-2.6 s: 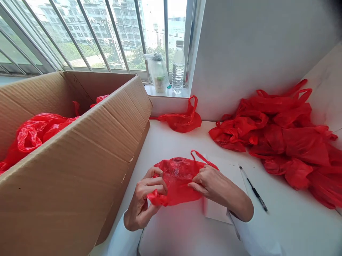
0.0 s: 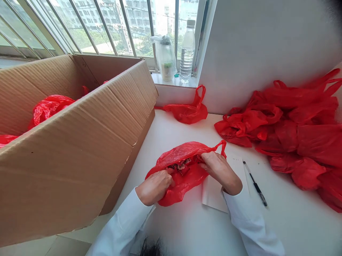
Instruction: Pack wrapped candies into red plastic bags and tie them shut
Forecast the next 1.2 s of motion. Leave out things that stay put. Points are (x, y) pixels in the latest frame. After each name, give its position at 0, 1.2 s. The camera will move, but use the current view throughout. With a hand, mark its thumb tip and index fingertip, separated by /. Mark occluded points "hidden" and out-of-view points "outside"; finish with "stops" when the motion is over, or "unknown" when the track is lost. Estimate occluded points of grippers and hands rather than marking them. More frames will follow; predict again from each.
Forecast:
red plastic bag of dark-wrapped candies: (181, 172) (183, 165)
left hand: (161, 188)/(164, 194) (178, 155)/(181, 156)
right hand: (206, 164)/(205, 166) (202, 159)/(200, 158)

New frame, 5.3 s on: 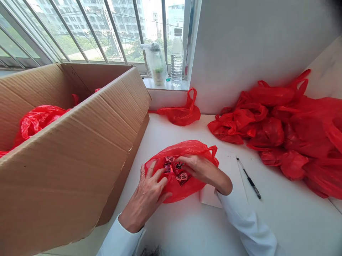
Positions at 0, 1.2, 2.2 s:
left hand: (169, 190)/(165, 190) (149, 188)/(150, 171) (144, 174)/(146, 158)
right hand: (185, 166)/(172, 165) (154, 235)/(133, 231) (190, 175)/(180, 167)

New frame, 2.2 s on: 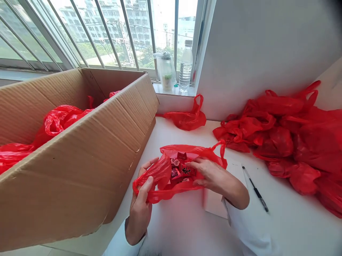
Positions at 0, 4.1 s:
red plastic bag of dark-wrapped candies: (179, 172) (180, 145)
right hand: (195, 180)/(185, 171) (240, 101)/(243, 95)

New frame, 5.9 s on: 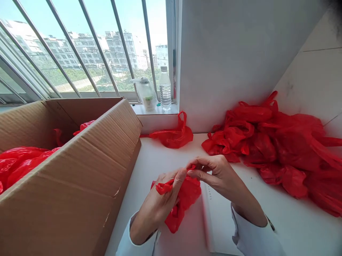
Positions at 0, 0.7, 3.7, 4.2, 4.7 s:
red plastic bag of dark-wrapped candies: (181, 199) (182, 191) hidden hidden hidden
left hand: (187, 175)/(197, 186) (174, 170)/(181, 180) unknown
right hand: (188, 172)/(185, 172) (181, 156)/(172, 159) (77, 120)/(77, 121) (216, 150)/(218, 145) (219, 154)/(216, 153)

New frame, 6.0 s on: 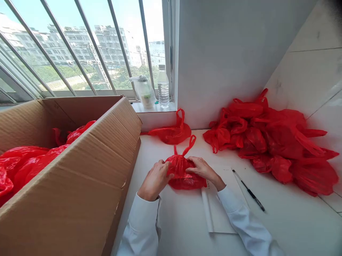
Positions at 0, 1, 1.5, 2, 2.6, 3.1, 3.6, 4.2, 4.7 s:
red plastic bag of red and gold candies: (184, 173) (181, 191) (183, 191) (182, 190) (184, 189) (183, 187) (183, 187) (180, 184) (181, 182)
left hand: (171, 173)/(173, 170) (167, 176)/(169, 178) (168, 179)/(168, 180) (164, 183)/(162, 182) (178, 175)/(173, 178) (181, 170)/(178, 174) (177, 170)/(176, 170) (172, 168)/(167, 172) (178, 158)/(175, 161)
right hand: (186, 168)/(187, 164) (188, 166)/(189, 168) (188, 178)/(195, 180) (198, 174)/(202, 176) (190, 170)/(197, 174) (190, 163)/(188, 161) (187, 164)/(187, 162) (192, 160)/(195, 162) (195, 161)/(198, 164)

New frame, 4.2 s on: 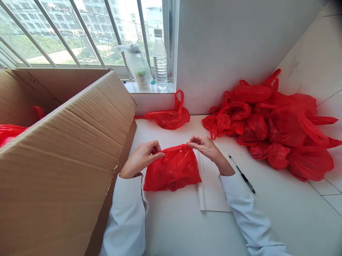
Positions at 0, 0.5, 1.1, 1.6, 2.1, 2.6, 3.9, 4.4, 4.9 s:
red plastic bag of red and gold candies: (173, 169) (174, 167) (171, 172) (176, 174) (176, 172) (172, 163) (176, 163) (172, 159) (175, 170)
left hand: (166, 153)/(160, 157) (171, 142)/(168, 146) (173, 149)/(167, 154) (175, 169)/(156, 169) (170, 168)/(160, 174) (156, 161)/(152, 170) (161, 172)/(161, 158) unknown
right hand: (187, 145)/(189, 148) (190, 146)/(192, 149) (193, 168)/(186, 163) (204, 156)/(208, 162) (193, 154)/(195, 160) (192, 167)/(187, 140) (195, 161)/(199, 164) (181, 153)/(183, 148) (183, 160)/(182, 162)

